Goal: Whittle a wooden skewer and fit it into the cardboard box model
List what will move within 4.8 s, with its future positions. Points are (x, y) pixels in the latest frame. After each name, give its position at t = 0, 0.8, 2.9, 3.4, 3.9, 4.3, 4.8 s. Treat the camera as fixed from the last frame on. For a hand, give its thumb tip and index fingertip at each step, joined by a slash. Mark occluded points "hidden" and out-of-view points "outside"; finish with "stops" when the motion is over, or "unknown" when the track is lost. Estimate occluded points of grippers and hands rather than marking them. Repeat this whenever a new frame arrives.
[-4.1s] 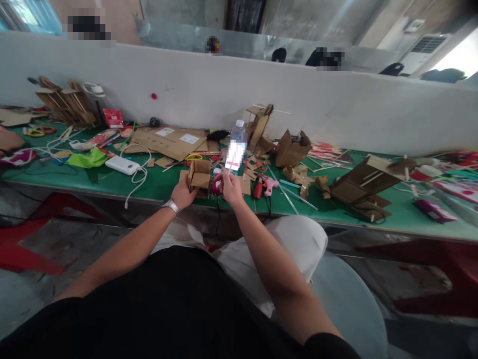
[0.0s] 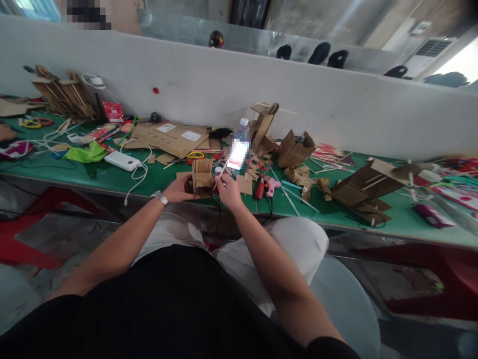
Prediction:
small cardboard box model: (201, 178) (201, 177) hidden hidden (198, 179) (182, 172) (179, 173)
wooden skewer: (225, 168) (224, 165) (219, 162) (219, 163) (217, 161) (222, 155) (205, 171)
right hand: (212, 179)/(213, 174) (211, 180)/(213, 174) (211, 182)/(214, 178) (210, 183)/(212, 180) (211, 179)/(211, 177) (215, 176)/(214, 173) (205, 185)/(205, 180)

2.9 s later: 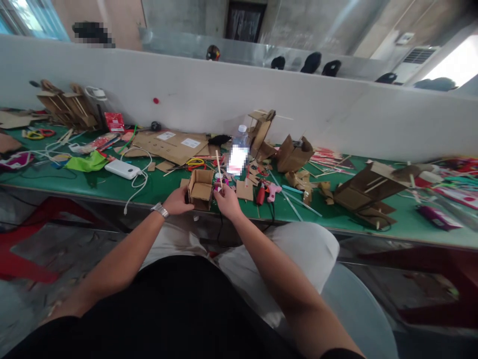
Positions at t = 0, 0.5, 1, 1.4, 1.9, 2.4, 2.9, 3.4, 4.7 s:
small cardboard box model: hidden hidden (198, 185) (182, 178) (179, 180) (185, 184) (191, 185) hidden (197, 191)
wooden skewer: (219, 168) (218, 169) (216, 167) (221, 161) (205, 177) (208, 176) (211, 177) hidden (204, 162)

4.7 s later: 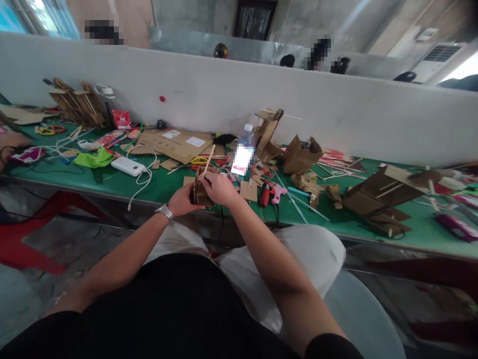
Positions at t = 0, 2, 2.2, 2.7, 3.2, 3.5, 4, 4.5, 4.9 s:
left hand: (205, 207)/(201, 187) (201, 201)/(201, 187) (201, 201)/(200, 187) (202, 203)/(201, 187) (201, 203)/(200, 187) (199, 202)/(199, 187) (197, 202)/(199, 187) (197, 202)/(198, 190) (189, 183)/(197, 175)

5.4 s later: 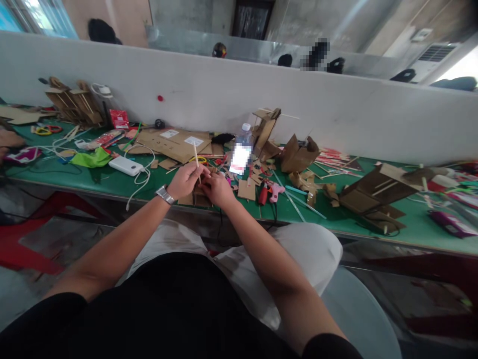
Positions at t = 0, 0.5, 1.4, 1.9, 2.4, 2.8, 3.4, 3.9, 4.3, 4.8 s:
wooden skewer: hidden hidden (178, 167) (176, 168) (157, 160) (154, 152) (195, 144) (199, 156) (200, 157) (203, 151)
left hand: (202, 168)/(208, 172) (204, 169)/(211, 173) (172, 170)/(169, 170) (171, 172)/(167, 165) (147, 159)/(143, 156) (138, 133)/(138, 129) (191, 113)/(188, 114) (200, 133)/(199, 137) (202, 139)/(201, 139) (212, 148)/(206, 148)

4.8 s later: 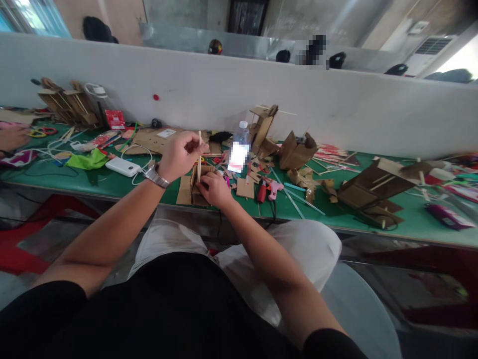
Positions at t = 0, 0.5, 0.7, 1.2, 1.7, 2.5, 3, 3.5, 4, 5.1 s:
wooden skewer: (199, 150) (204, 149) (205, 151) (207, 154) (211, 157) (222, 159) (232, 169) (220, 159) (223, 158) (217, 160)
left hand: (209, 146)/(203, 147) (211, 150)/(208, 156) (209, 151)/(209, 157) (210, 154)/(211, 159) (213, 159)/(213, 165) (202, 156)/(206, 161) (199, 153)/(203, 156) (201, 152)/(204, 157) (199, 150)/(202, 155) (199, 152)/(200, 161)
right hand: (196, 185)/(199, 181) (195, 182)/(197, 176) (196, 181)/(197, 178) (198, 174)/(197, 174) (197, 172)/(198, 173) (212, 168)/(210, 170) (212, 162)/(213, 165) (215, 159)/(213, 160) (217, 161)/(214, 165) (213, 164)/(209, 168)

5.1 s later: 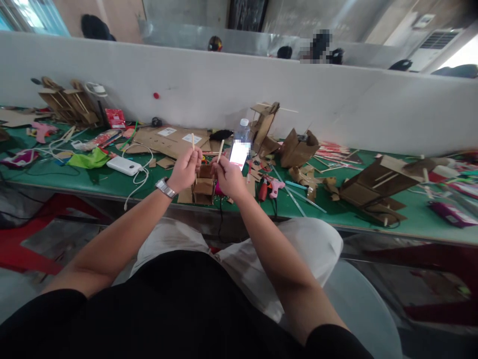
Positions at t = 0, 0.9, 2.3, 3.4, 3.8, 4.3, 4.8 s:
right hand: (214, 163)/(210, 166) (215, 163)/(211, 167) (213, 164)/(208, 166) (210, 165)/(212, 174) (211, 165)/(212, 175) (209, 165)/(215, 175) (208, 165)/(216, 175)

